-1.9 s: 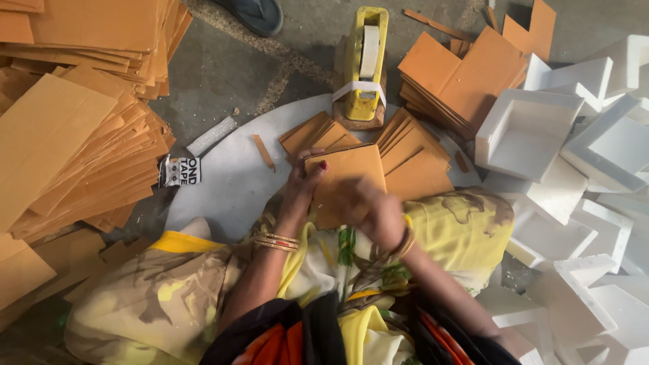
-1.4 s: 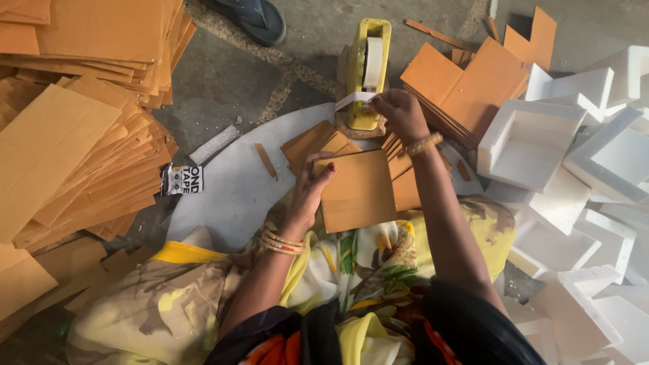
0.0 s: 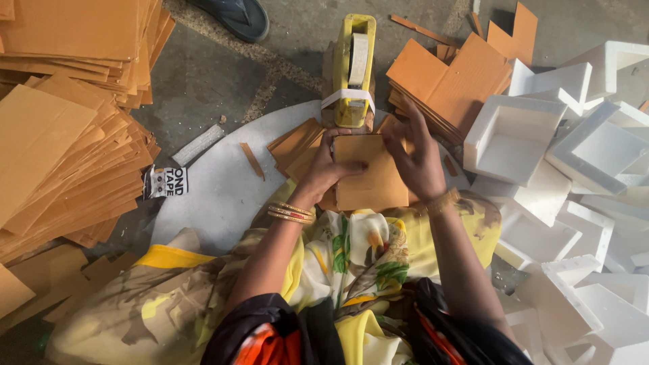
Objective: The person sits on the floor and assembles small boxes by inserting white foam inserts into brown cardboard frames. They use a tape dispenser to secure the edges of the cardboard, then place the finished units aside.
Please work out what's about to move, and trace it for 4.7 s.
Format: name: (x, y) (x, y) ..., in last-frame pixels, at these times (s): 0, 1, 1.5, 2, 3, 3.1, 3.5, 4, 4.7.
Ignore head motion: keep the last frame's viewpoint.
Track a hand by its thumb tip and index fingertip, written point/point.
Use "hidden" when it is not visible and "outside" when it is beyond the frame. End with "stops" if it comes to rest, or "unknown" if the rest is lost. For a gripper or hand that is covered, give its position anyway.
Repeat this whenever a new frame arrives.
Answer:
cardboard-covered foam corner: (370, 172) (370, 179) (362, 200) (367, 204) (350, 186) (344, 227) hidden hidden hidden
white foam corner insert: (598, 148) (598, 148) (598, 148) (598, 148) (598, 148) (598, 148) (598, 148) (592, 150) (429, 144)
L-shaped brown cardboard piece: (388, 188) (388, 188) (388, 188) (388, 188) (388, 188) (388, 188) (388, 188) (388, 188) (352, 189)
left hand: (363, 166)/(349, 135) (362, 179)/(351, 142) (359, 217)/(346, 176) (362, 234)/(342, 170) (304, 210)/(289, 153) (294, 205)/(287, 160) (303, 196)/(298, 161) (310, 172)/(298, 141) (315, 176)/(305, 152)
right hand: (386, 142)/(403, 104) (357, 126)/(365, 86) (351, 158)/(352, 114) (370, 163)/(381, 119) (375, 173)/(361, 157) (367, 206)/(352, 192) (620, 91)/outside (532, 155)/(581, 146) (405, 176)/(425, 170)

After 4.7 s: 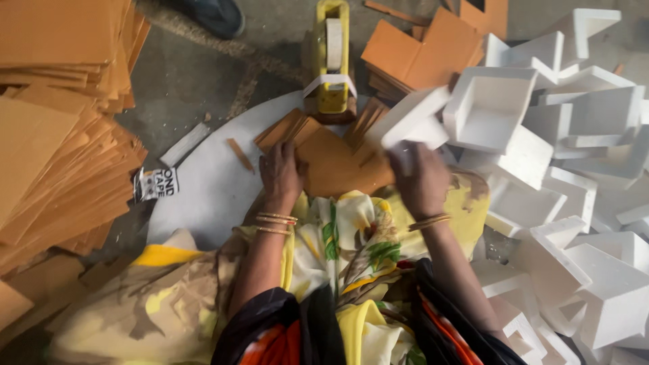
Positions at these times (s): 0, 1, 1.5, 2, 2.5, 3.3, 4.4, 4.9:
white foam corner insert: (411, 122) (377, 165) (354, 165) (347, 172) (345, 172) (331, 165) (333, 130) (336, 127)
L-shaped brown cardboard piece: (337, 164) (327, 149) (361, 129) (364, 129) (353, 136) hidden hidden hidden
L-shaped brown cardboard piece: hidden hidden (302, 144) (302, 144) (302, 144) (374, 163) (351, 155) (352, 160)
left hand: (305, 166)/(292, 143) (283, 138)/(267, 138) (335, 158)/(331, 154) (326, 177)/(317, 145) (325, 175)/(315, 143) (330, 156)/(317, 122) (335, 131)/(319, 108) (331, 129)/(318, 112)
right hand: (391, 155)/(409, 148) (358, 175)/(370, 173) (337, 169)/(341, 156) (388, 149)/(381, 137) (370, 151)/(379, 137) (367, 123)/(364, 113) (323, 197)/(336, 153) (325, 189)/(331, 150)

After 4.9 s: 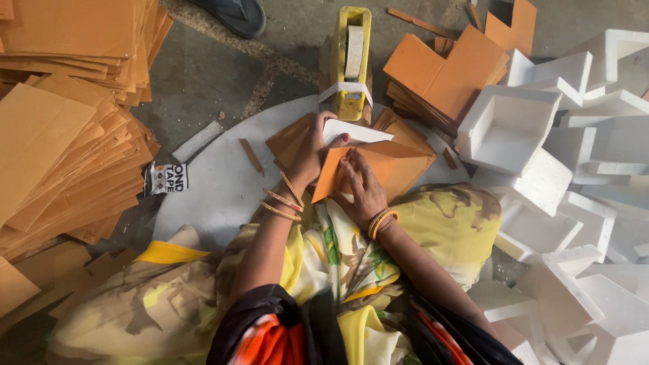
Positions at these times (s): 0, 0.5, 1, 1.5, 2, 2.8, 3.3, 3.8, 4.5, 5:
white foam corner insert: (350, 135) (340, 136) (329, 136) (328, 136) (334, 131) (337, 138) (335, 142) (335, 141) (342, 181) (333, 180)
L-shaped brown cardboard piece: (363, 168) (351, 162) (343, 162) (345, 163) (349, 161) (350, 167) (347, 172) (348, 171) (351, 198) (346, 195)
left hand: (345, 136)/(332, 118) (343, 140)/(327, 117) (333, 138)/(314, 121) (334, 139)/(315, 121) (340, 136)/(320, 117) (339, 141)/(322, 120) (339, 149)/(322, 126) (341, 146)/(325, 127) (337, 187)/(325, 161) (327, 185)/(312, 160)
right hand: (334, 196)/(343, 157) (319, 195)/(332, 147) (317, 198)/(324, 148) (374, 96)/(368, 95) (360, 146)/(358, 146) (359, 147)/(379, 118) (359, 109)/(364, 84) (353, 115)/(358, 82) (355, 152)/(354, 116) (367, 143)/(359, 134)

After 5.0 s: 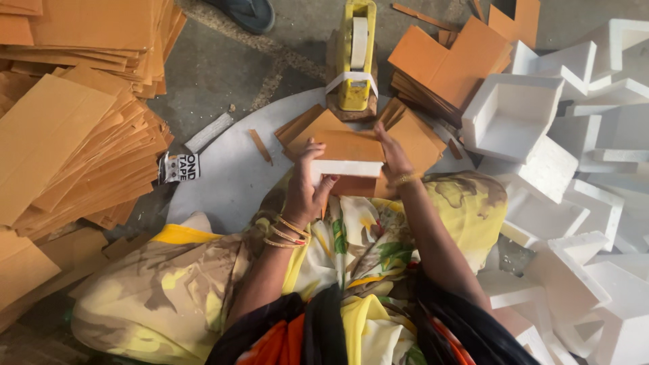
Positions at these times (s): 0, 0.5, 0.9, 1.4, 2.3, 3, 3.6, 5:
white foam corner insert: (341, 169) (343, 133) (341, 130) (336, 129) (346, 125) (345, 130) (344, 131) (346, 171)
L-shaped brown cardboard piece: (348, 146) (343, 107) (343, 110) hidden hidden hidden hidden (348, 149)
L-shaped brown cardboard piece: (353, 186) (352, 158) (350, 161) (347, 160) (351, 157) (353, 159) (352, 159) (351, 187)
left hand: (335, 172)/(320, 148) (339, 175)/(324, 148) (344, 132)/(334, 108) (340, 136)/(334, 103) (346, 128)/(340, 109) (348, 129)/(341, 110) (346, 137)/(341, 115) (333, 173)/(335, 152)
right hand: (374, 134)/(365, 126) (367, 137)/(373, 113) (361, 141)/(366, 119) (352, 138)/(355, 113) (366, 129)/(366, 132) (358, 141)/(378, 137) (364, 101)/(373, 78) (362, 141)/(361, 122)

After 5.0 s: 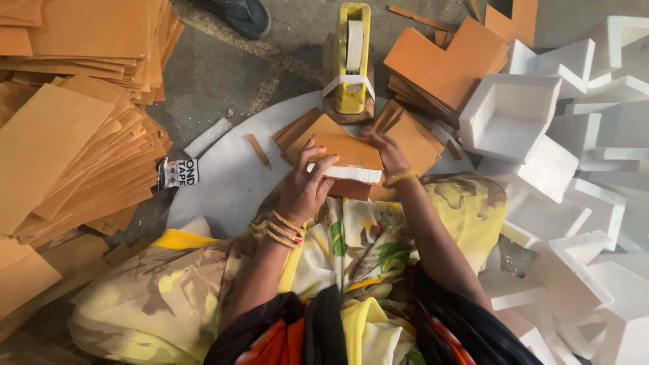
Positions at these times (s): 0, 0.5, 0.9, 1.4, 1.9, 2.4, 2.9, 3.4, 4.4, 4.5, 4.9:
white foam corner insert: (345, 174) (338, 140) (335, 138) (338, 139) (346, 131) (350, 135) (347, 139) (346, 140) (361, 180) (364, 181) (344, 147)
L-shaped brown cardboard piece: (347, 152) (328, 121) hidden hidden hidden hidden hidden hidden (368, 168) (371, 169) (337, 132)
L-shaped brown cardboard piece: (350, 190) (348, 167) (342, 169) (342, 167) (348, 163) (351, 166) (350, 167) (352, 166) (361, 198) (364, 198) (342, 178)
left hand: (331, 176)/(333, 155) (335, 180)/(316, 147) (343, 142)/(330, 116) (340, 142)/(332, 120) (345, 134)/(338, 116) (343, 137)/(342, 117) (338, 143)/(344, 120) (338, 148)/(347, 122) (345, 179)/(356, 161) (347, 181)/(358, 162) (315, 162)/(310, 142)
right hand: (360, 143)/(360, 124) (358, 145)/(366, 124) (347, 148)/(355, 128) (363, 78)/(361, 85) (363, 146)/(363, 148) (358, 143)/(359, 146) (365, 144)/(372, 133) (357, 104)/(368, 80) (364, 157)/(364, 123) (364, 158)/(361, 125) (375, 156)/(370, 137)

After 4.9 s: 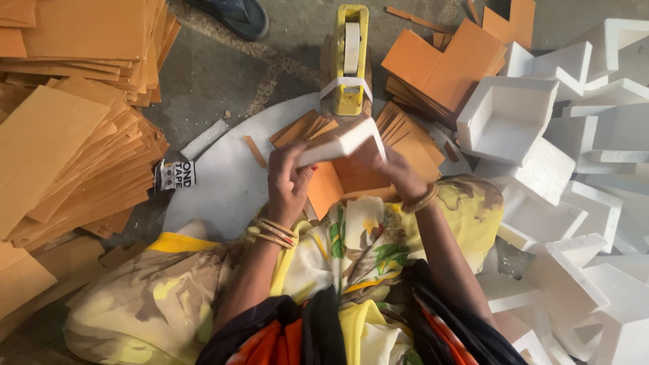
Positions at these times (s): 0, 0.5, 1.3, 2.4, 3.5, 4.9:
L-shaped brown cardboard piece: (335, 134) (358, 154) (357, 162) (367, 156) (369, 162) (373, 184)
left hand: (312, 165)/(307, 144) (328, 169)/(313, 138) (324, 152)/(323, 136) (362, 138)/(350, 122) (361, 160)/(348, 124) (364, 209)/(335, 152)
right hand: (373, 158)/(367, 139) (354, 191)/(340, 156) (377, 90)/(374, 86) (362, 159)/(375, 118) (359, 110)/(365, 78) (374, 142)/(385, 98)

